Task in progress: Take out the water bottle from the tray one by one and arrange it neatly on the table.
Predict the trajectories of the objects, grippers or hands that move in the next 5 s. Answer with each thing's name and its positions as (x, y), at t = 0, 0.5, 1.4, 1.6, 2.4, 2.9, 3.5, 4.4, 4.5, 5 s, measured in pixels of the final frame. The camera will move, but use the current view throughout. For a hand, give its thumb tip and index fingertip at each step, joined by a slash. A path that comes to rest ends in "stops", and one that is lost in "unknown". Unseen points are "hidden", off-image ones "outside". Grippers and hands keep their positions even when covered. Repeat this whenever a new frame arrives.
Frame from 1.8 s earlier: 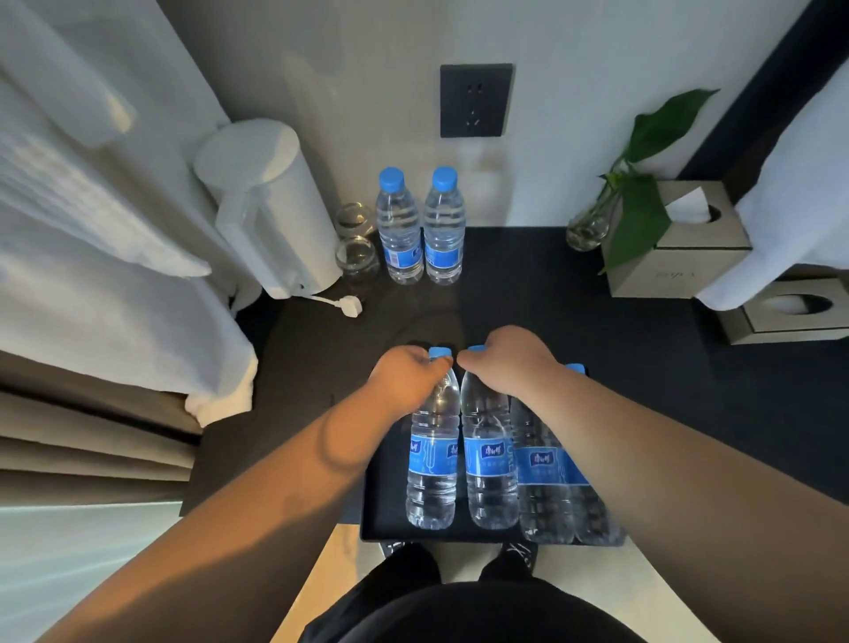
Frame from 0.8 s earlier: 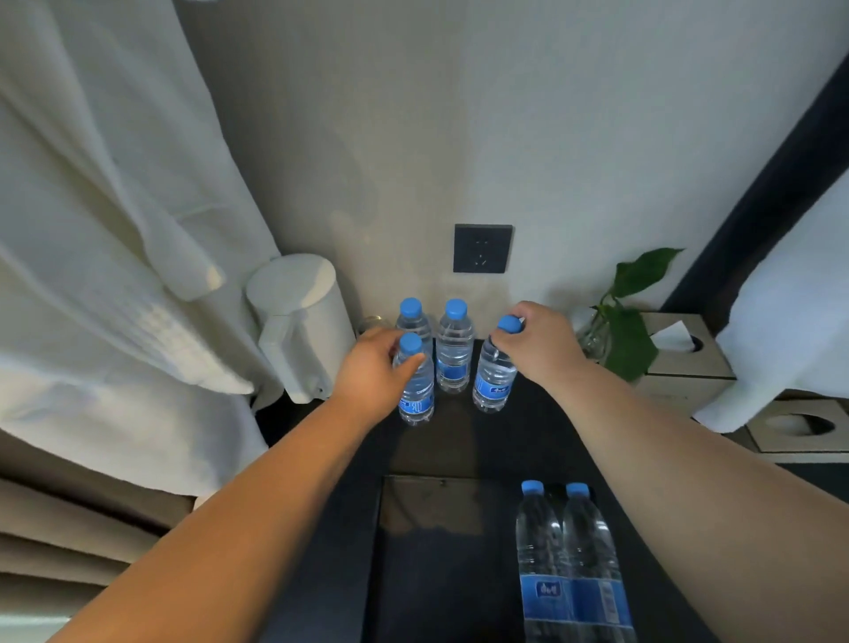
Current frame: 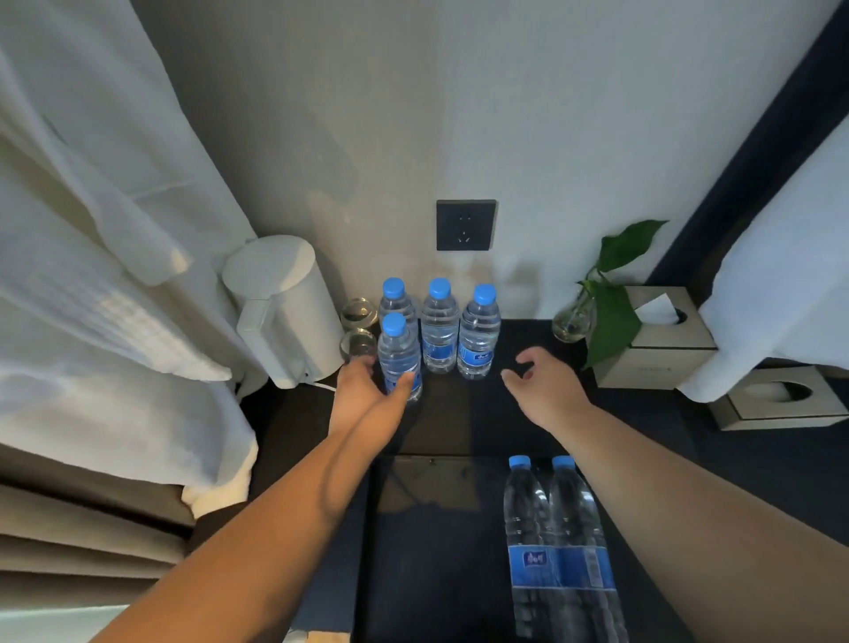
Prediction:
clear water bottle with blue cap: (531, 550) (531, 550) (501, 528) (472, 483) (446, 383) stops
clear water bottle with blue cap: (580, 550) (587, 559) (559, 535) (525, 488) (483, 378) stops
clear water bottle with blue cap: (439, 327) (439, 327) (439, 327) (439, 327) (439, 327) (439, 327) (437, 321) (435, 307) stops
left hand: (408, 371)/(380, 363) (514, 480)/(487, 498) (510, 456)/(495, 464) (490, 419)/(476, 421) (456, 360)/(445, 344) (436, 283)/(425, 286) (400, 285)/(396, 283) (390, 283)/(404, 265) (395, 279)/(406, 261) (396, 274)/(403, 259)
right hand: (505, 369)/(519, 358) (554, 461)/(571, 457) (522, 445)/(550, 469) (507, 403)/(533, 428) (480, 347)/(497, 350) (459, 290)/(471, 282) (422, 284)/(436, 277) (435, 270)/(439, 264) stops

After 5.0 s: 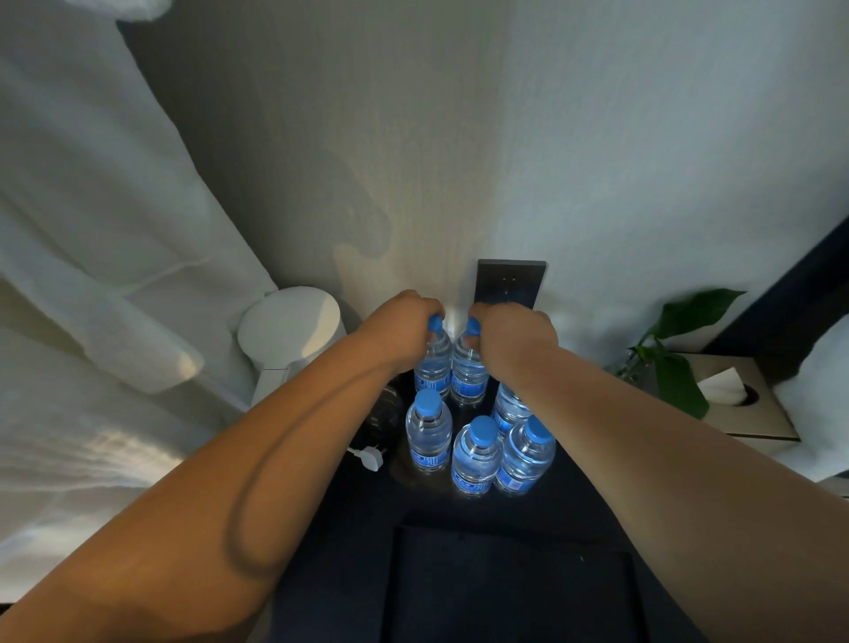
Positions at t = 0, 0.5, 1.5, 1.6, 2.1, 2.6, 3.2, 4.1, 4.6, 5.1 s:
clear water bottle with blue cap: (511, 407) (511, 407) (511, 407) (511, 407) (511, 407) (511, 407) (519, 396) (516, 371) stops
clear water bottle with blue cap: (434, 361) (434, 360) (433, 360) (434, 361) (433, 362) (434, 363) (435, 372) (436, 389) stops
left hand: (428, 334)/(435, 315) (429, 335)/(440, 313) (434, 328)/(435, 316) (433, 329)/(434, 316) (436, 328)/(436, 312) (437, 328)/(439, 309) (482, 338)/(483, 324) (483, 322)/(489, 313) (478, 328)/(485, 316) (470, 329)/(479, 314)
right hand: (470, 331)/(477, 321) (471, 331)/(476, 318) (463, 329)/(481, 308) (466, 329)/(484, 319) (479, 332)/(479, 319) (474, 329)/(479, 320) (510, 368)/(533, 358) (511, 328)/(532, 320) (520, 336)/(523, 319) (514, 332)/(525, 312)

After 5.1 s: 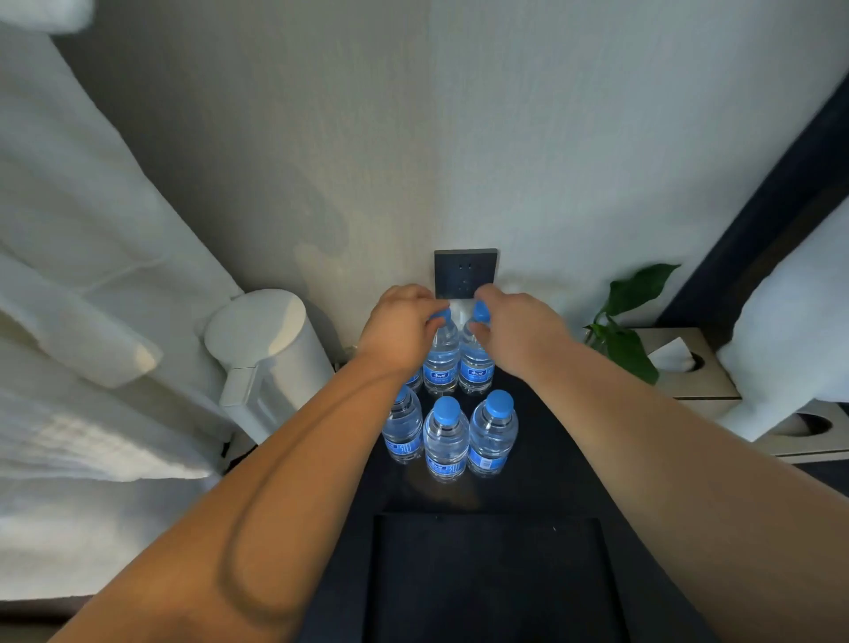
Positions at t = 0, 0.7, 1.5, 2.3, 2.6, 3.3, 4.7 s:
clear water bottle with blue cap: (403, 424) (403, 424) (399, 418) (398, 418) (398, 417) (397, 418) (398, 394)
clear water bottle with blue cap: (478, 353) (478, 334) stops
clear water bottle with blue cap: (446, 440) (445, 443) (437, 419) (436, 417) (437, 414) (436, 413) (438, 390)
clear water bottle with blue cap: (442, 355) (439, 335) stops
left hand: (432, 318)/(440, 304) (404, 403)/(396, 380) (388, 393)/(401, 373) (395, 387)/(394, 373) (394, 385)/(394, 373) (393, 387)/(392, 373) (396, 358)/(391, 350)
right hand: (473, 317)/(483, 299) (424, 420)/(447, 397) (432, 383)/(434, 374) (432, 382)/(441, 374) (424, 378)/(441, 363) (430, 381)/(435, 358) (434, 353)/(440, 328)

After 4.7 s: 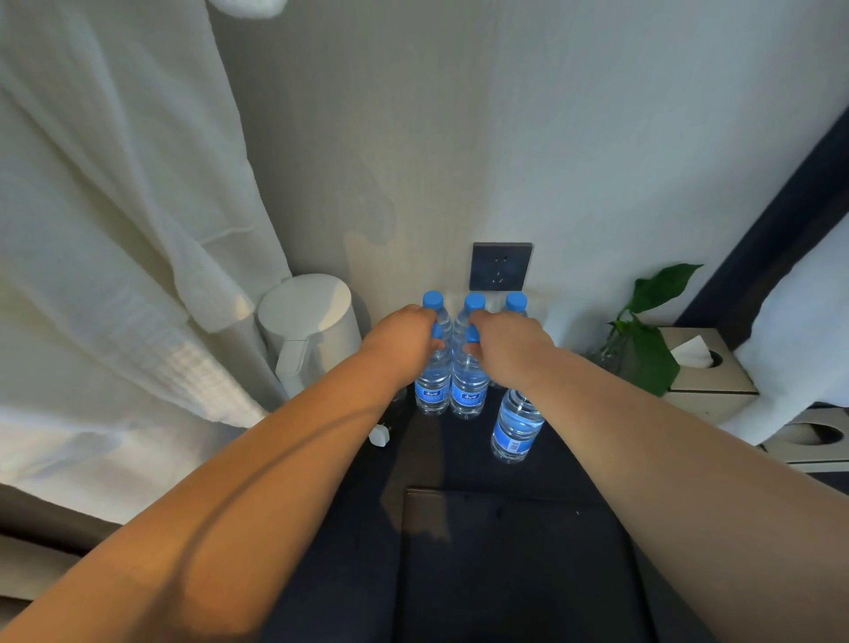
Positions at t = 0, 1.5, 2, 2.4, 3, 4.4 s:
clear water bottle with blue cap: (434, 375) (440, 399) stops
clear water bottle with blue cap: (517, 422) (514, 386) (512, 381) stops
left hand: (435, 340)/(429, 333) (471, 351)/(479, 332) (468, 348)/(478, 327) (476, 354)/(477, 328) (474, 353)/(480, 329) (473, 376)/(477, 327)
right hand: (470, 337)/(474, 316) (513, 355)/(522, 343) (512, 346)/(511, 318) (510, 342)/(510, 320) (511, 336)/(514, 314) (530, 365)/(547, 330)

